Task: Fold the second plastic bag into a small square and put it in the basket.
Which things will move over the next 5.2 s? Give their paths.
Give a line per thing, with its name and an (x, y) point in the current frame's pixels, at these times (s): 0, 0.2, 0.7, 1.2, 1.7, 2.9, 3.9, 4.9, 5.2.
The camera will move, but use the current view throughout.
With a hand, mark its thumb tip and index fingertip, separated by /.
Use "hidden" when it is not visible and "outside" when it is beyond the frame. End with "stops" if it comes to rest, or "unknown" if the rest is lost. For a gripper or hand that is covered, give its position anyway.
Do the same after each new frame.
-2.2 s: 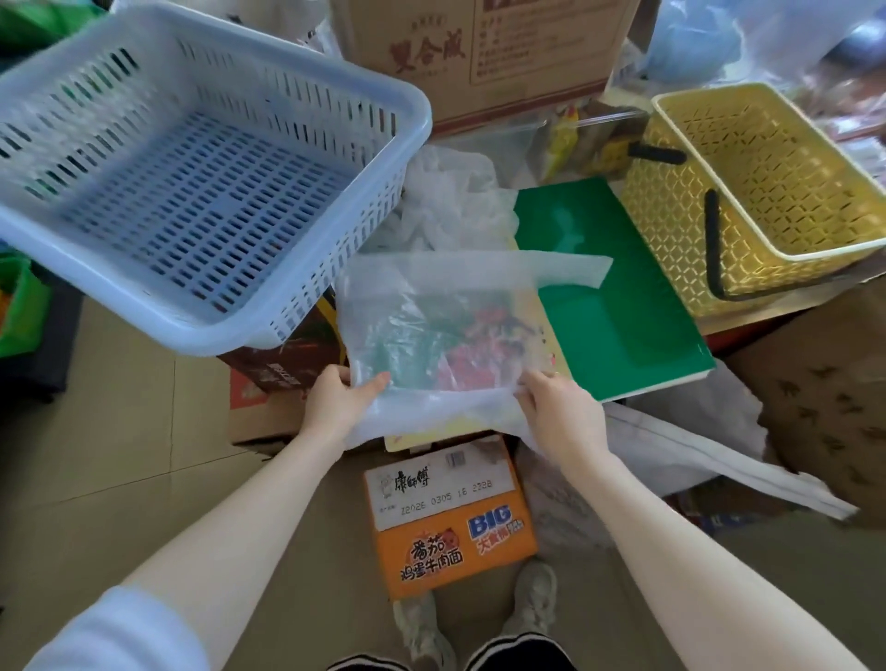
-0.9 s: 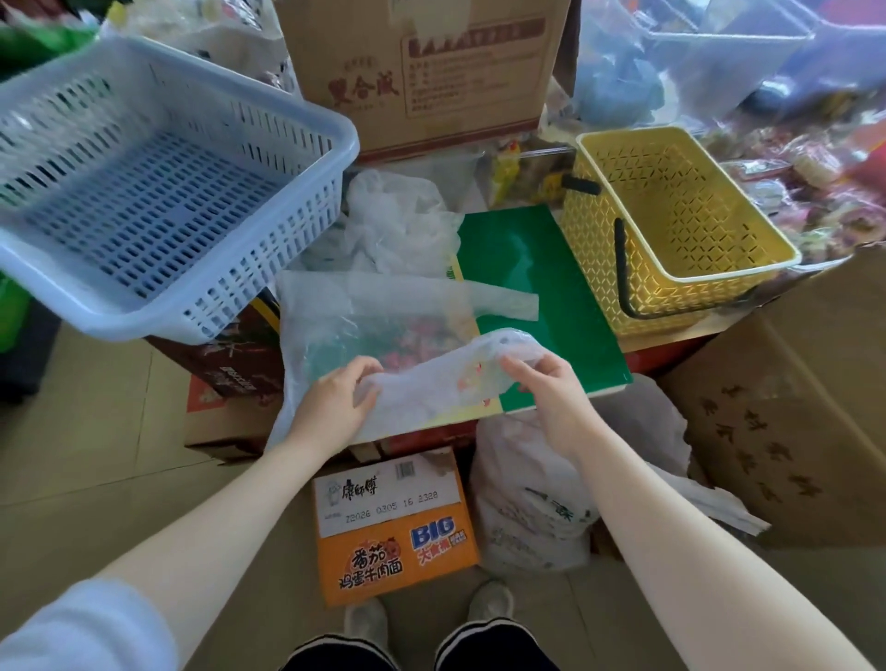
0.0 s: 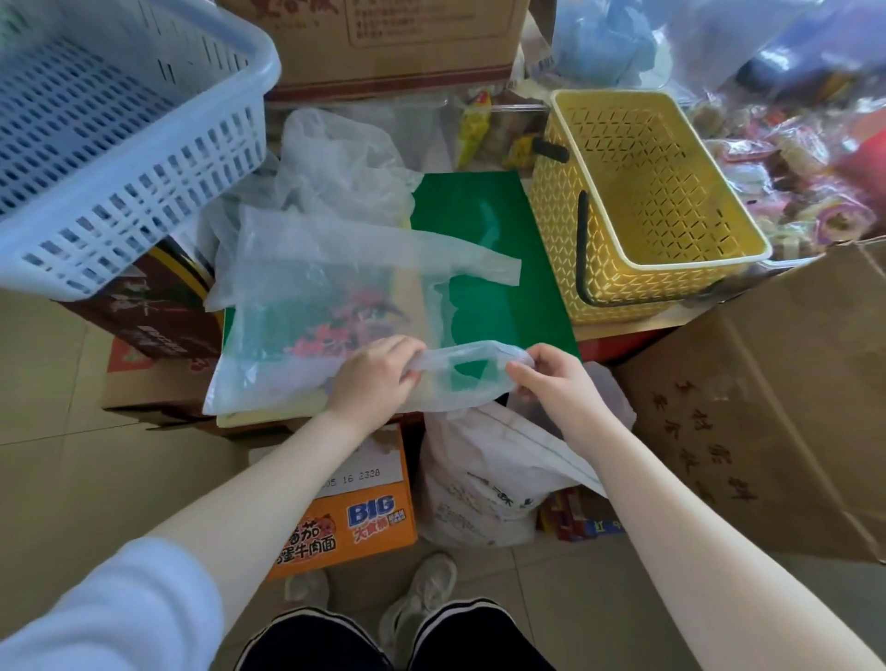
translucent plastic bag: (339, 315) (345, 323) (354, 342) (351, 334) (363, 334) (341, 343) (369, 357) (338, 99) (359, 257)
left hand: (416, 367)/(421, 351) (406, 364)/(411, 361) (406, 384)/(396, 385) (329, 432)/(340, 389) (247, 420)/(283, 387) (259, 396)/(282, 374) (273, 419)/(309, 396) (209, 27)/(212, 25) (280, 340)/(287, 345)
right hand: (508, 364)/(512, 373) (539, 370)/(545, 373) (549, 373)/(547, 338) (460, 384)/(450, 377) (415, 441)/(417, 436) (356, 396)/(341, 382) (332, 428)/(334, 379) (515, 64)/(491, 38) (464, 351)/(450, 333)

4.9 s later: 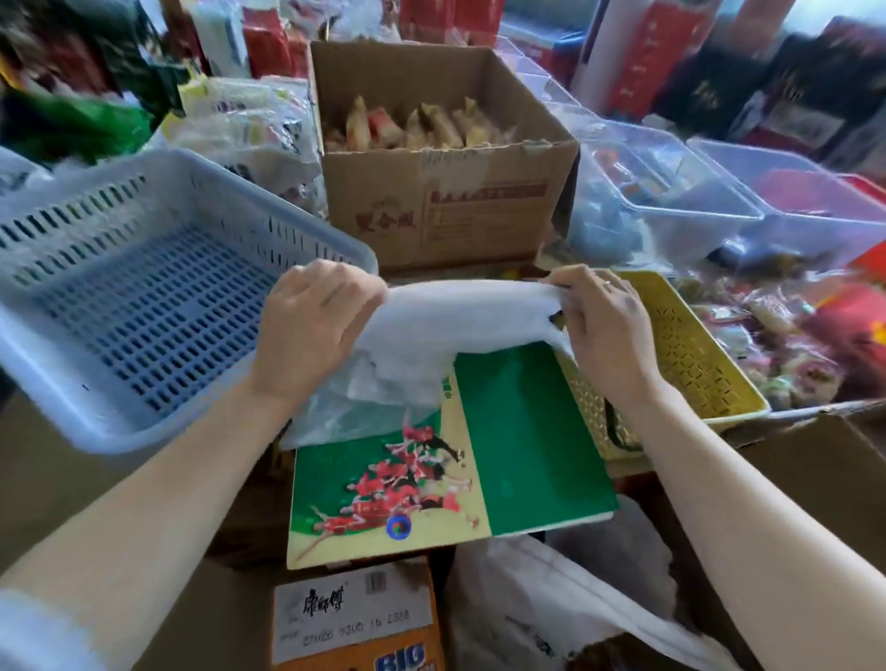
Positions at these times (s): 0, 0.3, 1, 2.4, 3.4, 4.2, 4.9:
translucent plastic bag: (450, 321) (424, 406) (408, 453) (409, 496) (418, 496) (410, 496) (408, 489)
left hand: (378, 287)/(379, 285) (358, 485)/(360, 489) (464, 528)/(440, 459) (332, 495)/(320, 493) (422, 496)/(397, 442) (396, 492)/(373, 453) (389, 522)/(366, 440)
right hand: (571, 297)/(553, 280) (513, 491)/(501, 474) (553, 537)/(549, 493) (451, 473)/(460, 485) (481, 462)/(500, 461) (453, 456)/(461, 454) (430, 476)/(430, 443)

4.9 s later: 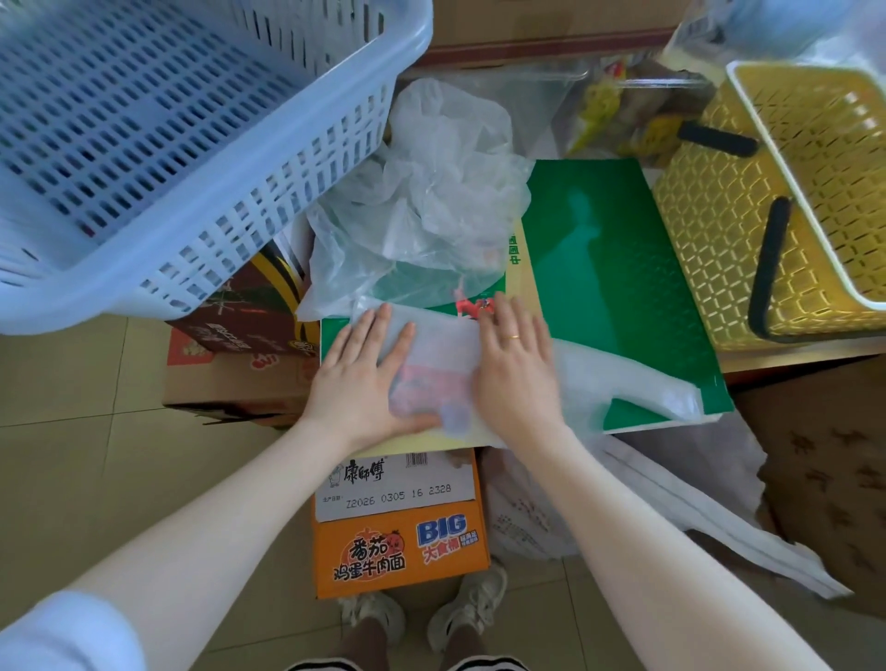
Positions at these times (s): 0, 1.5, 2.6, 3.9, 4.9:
translucent plastic bag: (464, 376) (483, 385) (431, 389) (452, 412) (567, 314)
left hand: (443, 415)/(409, 314) (538, 455)/(561, 404) (424, 411)/(428, 422) (484, 403)/(442, 340) (590, 381)/(573, 335)
right hand: (493, 362)/(491, 320) (664, 435)/(655, 386) (478, 335)/(484, 361) (503, 362)/(521, 379) (610, 342)/(623, 369)

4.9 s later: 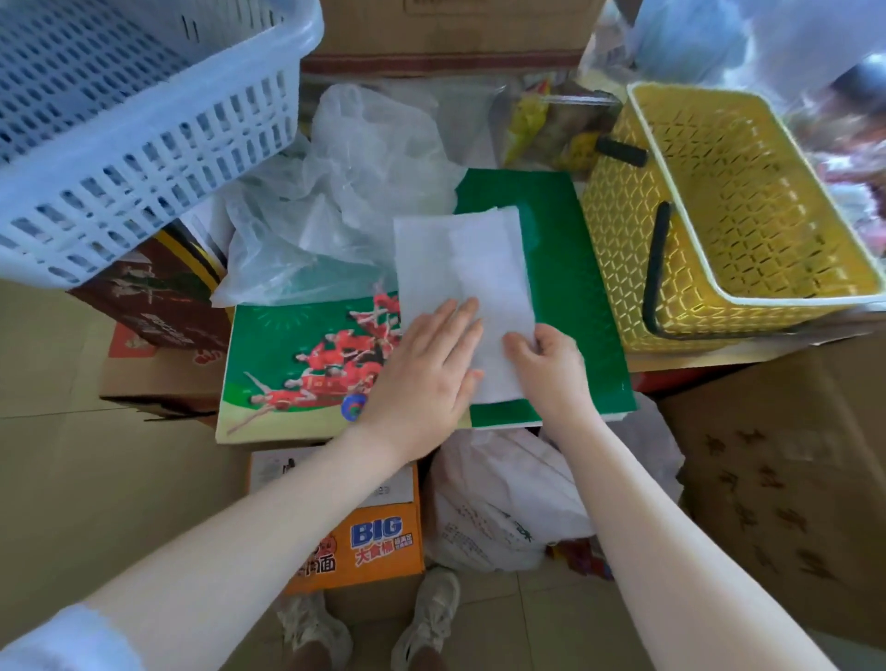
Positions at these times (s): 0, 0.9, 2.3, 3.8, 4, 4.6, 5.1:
translucent plastic bag: (467, 304) (472, 342) (472, 340) (460, 350) (463, 365) (470, 368) (477, 365)
left hand: (478, 366)/(472, 325) (490, 401)/(422, 309) (458, 426)/(447, 370) (436, 354)/(409, 295) (423, 399)/(424, 390) (418, 367)/(399, 384) (457, 363)/(456, 323)
right hand: (511, 334)/(522, 360) (477, 328)/(512, 288) (531, 378)/(521, 373) (510, 344)/(505, 347) (498, 414)/(487, 396) (522, 379)/(521, 407) (537, 349)/(545, 361)

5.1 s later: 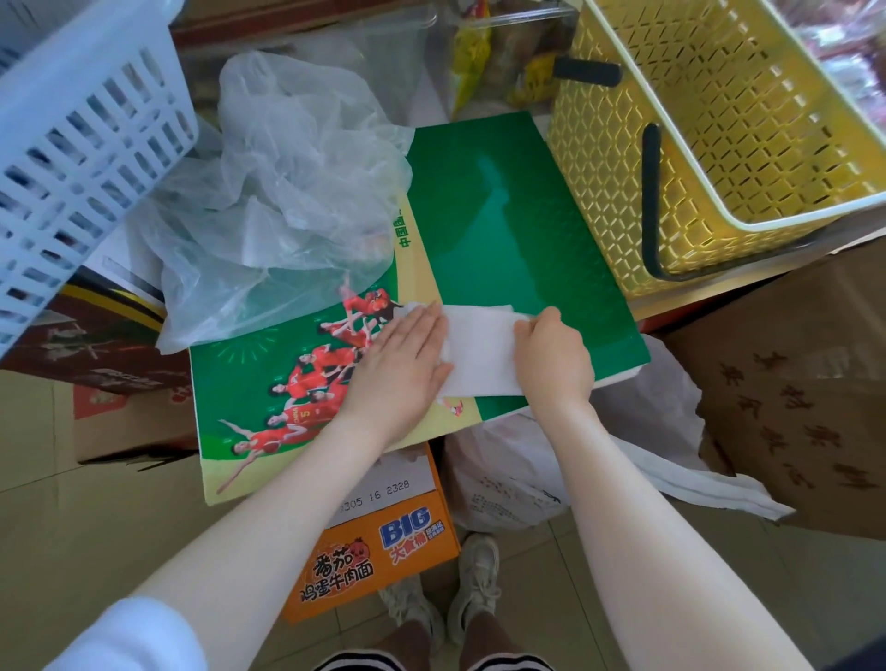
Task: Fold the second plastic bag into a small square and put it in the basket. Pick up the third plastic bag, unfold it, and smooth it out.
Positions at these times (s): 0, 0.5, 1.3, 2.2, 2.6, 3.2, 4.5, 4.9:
translucent plastic bag: (473, 351) (460, 347) (460, 357) (696, 165) (714, 193) stops
translucent plastic bag: (246, 263) (246, 263) (246, 263) (246, 263) (246, 263) (245, 252) (426, 523) (351, 587)
left hand: (452, 357)/(440, 310) (424, 366)/(416, 309) (402, 402)/(384, 363) (620, 236)/(611, 227) (471, 290)/(459, 261) (295, 253)/(258, 232) (327, 406)/(346, 421) (279, 370)/(329, 401)
right hand: (533, 319)/(545, 329) (435, 352)/(455, 325) (462, 347)/(481, 315) (715, 171)/(708, 177) (612, 115)/(577, 121) (420, 261)/(406, 262) (428, 401)/(397, 330) (303, 453)/(369, 468)

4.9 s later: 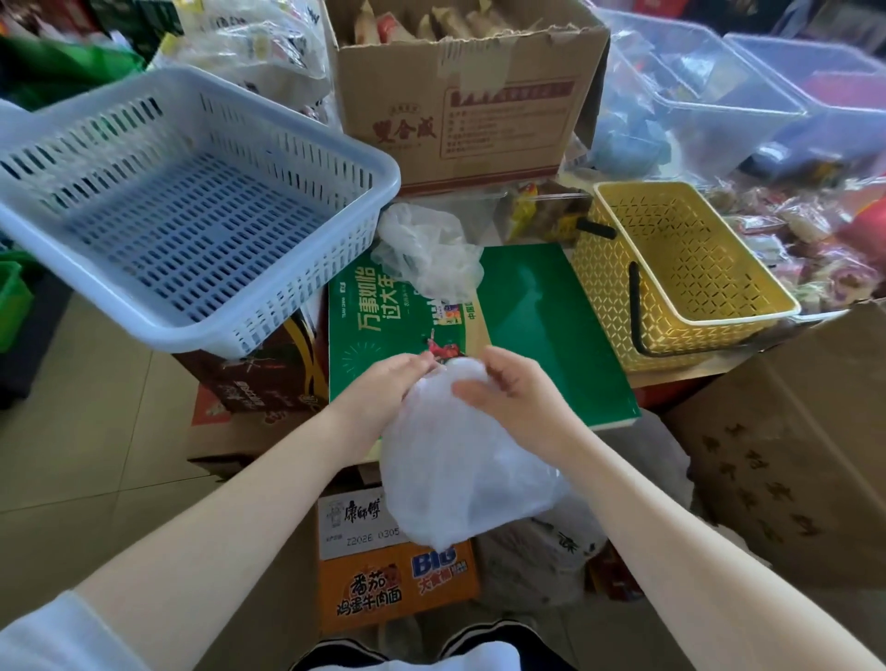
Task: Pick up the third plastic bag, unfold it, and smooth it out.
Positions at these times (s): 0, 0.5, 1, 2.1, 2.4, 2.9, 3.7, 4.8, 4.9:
translucent plastic bag: (464, 457) (483, 473) (504, 437) (532, 449) (543, 454) (596, 481) (674, 477) (682, 502) (670, 504)
left hand: (434, 353)/(451, 376) (431, 420)/(414, 407) (444, 443)/(443, 399) (498, 388)/(483, 353) (535, 371)/(528, 382) (478, 450)/(496, 432) (639, 410)/(609, 414) (645, 437)/(630, 460) (632, 432)/(621, 444)
right hand: (447, 388)/(480, 396) (563, 353)/(550, 370) (575, 365)/(559, 368) (533, 347)/(540, 351) (538, 404)/(533, 382) (610, 414)/(617, 406) (668, 433)/(680, 400) (681, 416)/(692, 411) (674, 431)/(669, 422)

